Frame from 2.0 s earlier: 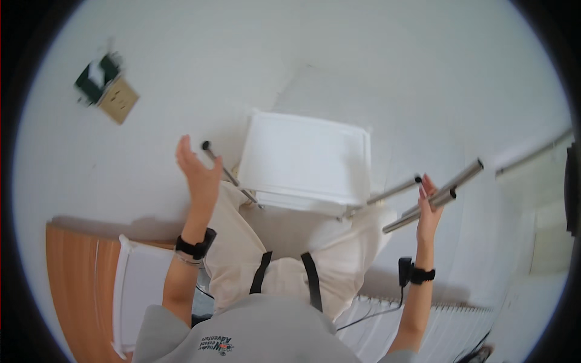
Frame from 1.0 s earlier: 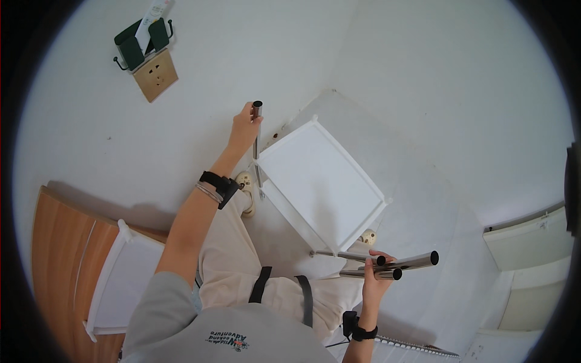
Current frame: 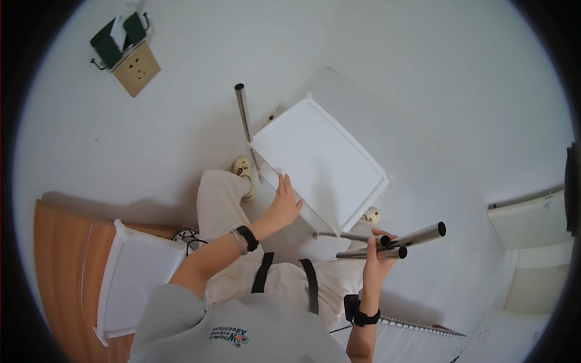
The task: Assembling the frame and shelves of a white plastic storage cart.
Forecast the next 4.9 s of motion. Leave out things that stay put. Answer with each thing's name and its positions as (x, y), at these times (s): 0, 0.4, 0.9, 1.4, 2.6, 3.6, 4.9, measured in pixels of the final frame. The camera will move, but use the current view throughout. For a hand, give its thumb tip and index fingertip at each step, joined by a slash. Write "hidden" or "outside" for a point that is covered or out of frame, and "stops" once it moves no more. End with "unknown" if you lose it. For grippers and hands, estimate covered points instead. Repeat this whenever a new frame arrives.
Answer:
white plastic cart with metal posts: (320, 162) (318, 163) (320, 156) (323, 155) (329, 160) (327, 167) (333, 170)
steel tube: (410, 240) (401, 244) (421, 218) (382, 162) (346, 213) (345, 177) (364, 205)
steel tube: (372, 254) (373, 260) (398, 242) (385, 179) (364, 239) (346, 210) (348, 224)
left hand: (300, 199)/(283, 176) (313, 201)/(284, 184) (300, 189)/(276, 169) (298, 218)/(304, 197) (264, 197)/(263, 188) (298, 213)/(298, 186) (289, 227)/(303, 215)
right hand: (372, 238)/(382, 236) (366, 246)/(376, 239) (393, 221)/(397, 222) (382, 179)/(386, 176) (351, 221)/(354, 217) (334, 206)/(342, 200) (356, 202)/(357, 204)

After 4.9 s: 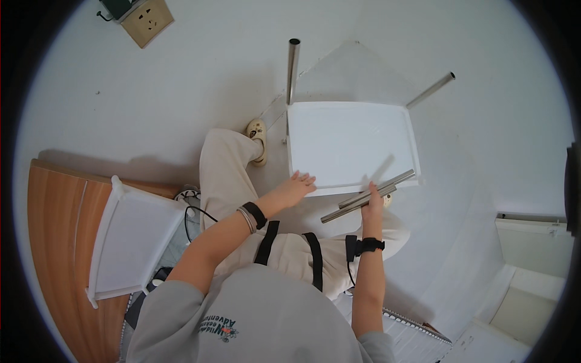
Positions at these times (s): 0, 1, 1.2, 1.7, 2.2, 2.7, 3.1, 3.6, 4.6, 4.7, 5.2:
steel tube: (379, 188) (378, 196) (374, 197) (391, 203) (351, 145) (270, 136) (268, 150) (277, 147) (282, 144) (284, 146) (296, 143)
steel tube: (360, 204) (357, 207) (354, 206) (374, 214) (355, 175) (366, 176) stops
left hand: (298, 198)/(314, 188) (278, 177)/(296, 173) (277, 171)/(295, 167) (317, 181)/(325, 173) (321, 173)/(324, 163) (282, 160)/(284, 155) (279, 168)/(282, 162) (299, 152)/(295, 149) (284, 121)/(269, 136) (287, 124)/(272, 139) (313, 127)/(293, 136)
right hand: (371, 183)/(372, 185) (374, 190)/(371, 190) (372, 190)/(369, 190) (382, 197)/(382, 196) (346, 160)/(347, 153) (364, 157)/(363, 162) (364, 157)/(363, 162) (359, 158)/(361, 161) (367, 161)/(368, 165) stops

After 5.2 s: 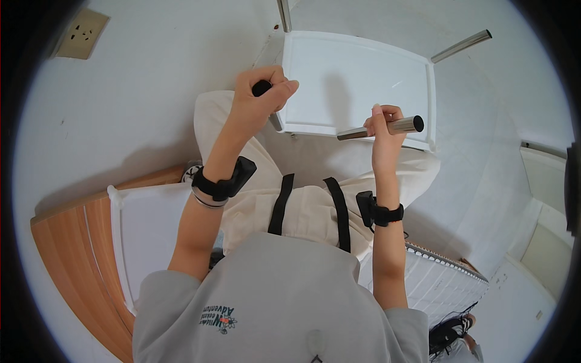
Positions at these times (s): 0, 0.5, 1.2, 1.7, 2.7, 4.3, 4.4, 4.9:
white plastic cart with metal posts: (358, 86) (356, 84) (359, 83) (352, 73) stops
steel tube: (270, 107) (263, 116) (263, 109) (251, 88) (255, 109) (245, 105) (243, 109) (237, 104)
steel tube: (381, 129) (380, 136) (394, 141) (371, 112) (379, 108) (393, 107) (393, 109) (388, 111)
left hand: (288, 80)/(264, 98) (277, 93)/(262, 113) (273, 86)/(259, 105) (257, 59)/(245, 78) (273, 94)/(264, 109) (268, 92)/(265, 103) (269, 93)/(266, 104) (268, 98)/(265, 104)
right hand: (375, 106)/(378, 111) (373, 113)/(376, 117) (394, 122)/(395, 137) (364, 92)/(368, 108) (372, 86)/(374, 102) (393, 86)/(393, 101) (395, 87)/(395, 103) (386, 90)/(387, 105)

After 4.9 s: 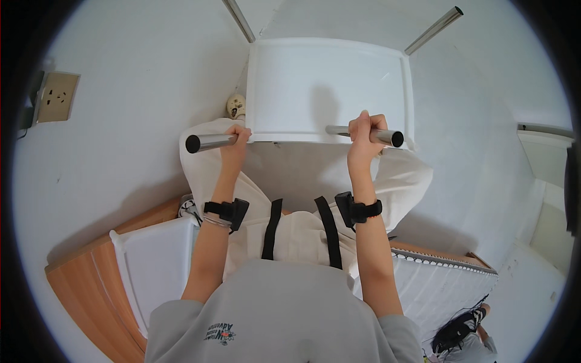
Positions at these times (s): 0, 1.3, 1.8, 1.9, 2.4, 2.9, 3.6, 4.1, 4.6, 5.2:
steel tube: (218, 141) (209, 115) (206, 118) (206, 117) (208, 115) (203, 119) (208, 115) (205, 119) (208, 115) (205, 121)
steel tube: (366, 134) (460, 152) (448, 137) (447, 137) (446, 140) (459, 142) (455, 146) (459, 142) (455, 141) (460, 143)
left hand: (248, 131)/(245, 137) (240, 113)/(234, 124) (239, 115)/(234, 124) (239, 115)/(234, 124) (238, 113)/(233, 123) (236, 114)/(233, 125) (240, 112)/(235, 123) (237, 113)/(232, 125) stops
right hand: (362, 112)/(364, 128) (459, 123)/(460, 139) (444, 111)/(441, 125) (445, 110)/(442, 124) (429, 121)/(433, 121) (444, 115)/(445, 134) (435, 121)/(437, 129) (441, 116)/(443, 136) (438, 119)/(440, 128) (442, 117)/(444, 135)

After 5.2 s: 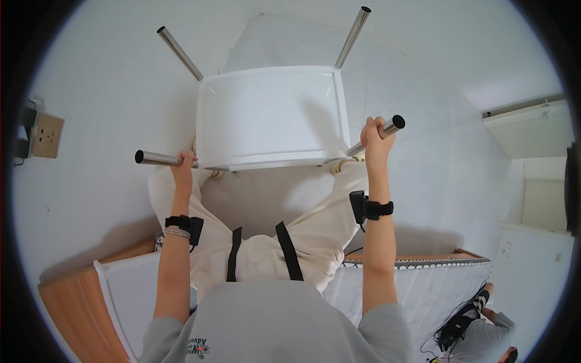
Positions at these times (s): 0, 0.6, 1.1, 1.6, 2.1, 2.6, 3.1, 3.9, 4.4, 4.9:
steel tube: (166, 160) (172, 158) (191, 142) (223, 156) stops
steel tube: (377, 135) (377, 135) (376, 135) (353, 138) stops
curved white plastic handle: hidden hidden hidden hidden hidden hidden hidden outside outside (292, 352)
left hand: (192, 153)/(191, 162) (194, 153)/(195, 161) (203, 147)/(204, 156) (132, 271)/(132, 266) (176, 315)/(174, 315) (167, 249)/(163, 240) (248, 205)/(246, 193) (268, 217)/(268, 206) (287, 230)/(288, 218) (275, 224)/(277, 211)
right hand: (365, 119)/(370, 134) (364, 124)/(368, 135) (380, 116)/(376, 132) (371, 174)/(375, 171) (323, 168)/(327, 164) (355, 206)/(351, 202) (396, 287)/(396, 286) (287, 360)/(288, 359) (268, 357)/(268, 362) (286, 348)/(285, 350)

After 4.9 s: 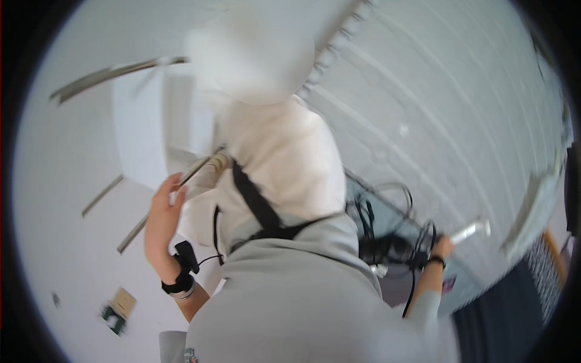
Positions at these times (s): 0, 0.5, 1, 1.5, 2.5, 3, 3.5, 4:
curved white plastic handle: (457, 237) (398, 24) (139, 127) (158, 123) (130, 141) stops
white plastic shelf tray: (248, 331) (248, 331) (248, 331) (256, 259) (202, 245) (156, 245) (131, 238) (49, 164)
left hand: (186, 186)/(183, 173) (179, 205)/(176, 203) (232, 265)/(226, 271) (238, 265)/(236, 274) (207, 281)/(205, 291) (168, 263)/(167, 271) (146, 263)/(134, 278) (147, 188)/(137, 196)
right hand: (443, 241)/(446, 244) (407, 62)/(405, 49) (179, 88)/(166, 93) (178, 82)/(168, 92) (141, 119)/(133, 125) (142, 192)/(132, 196) (120, 165)/(115, 168) (86, 50)/(90, 39)

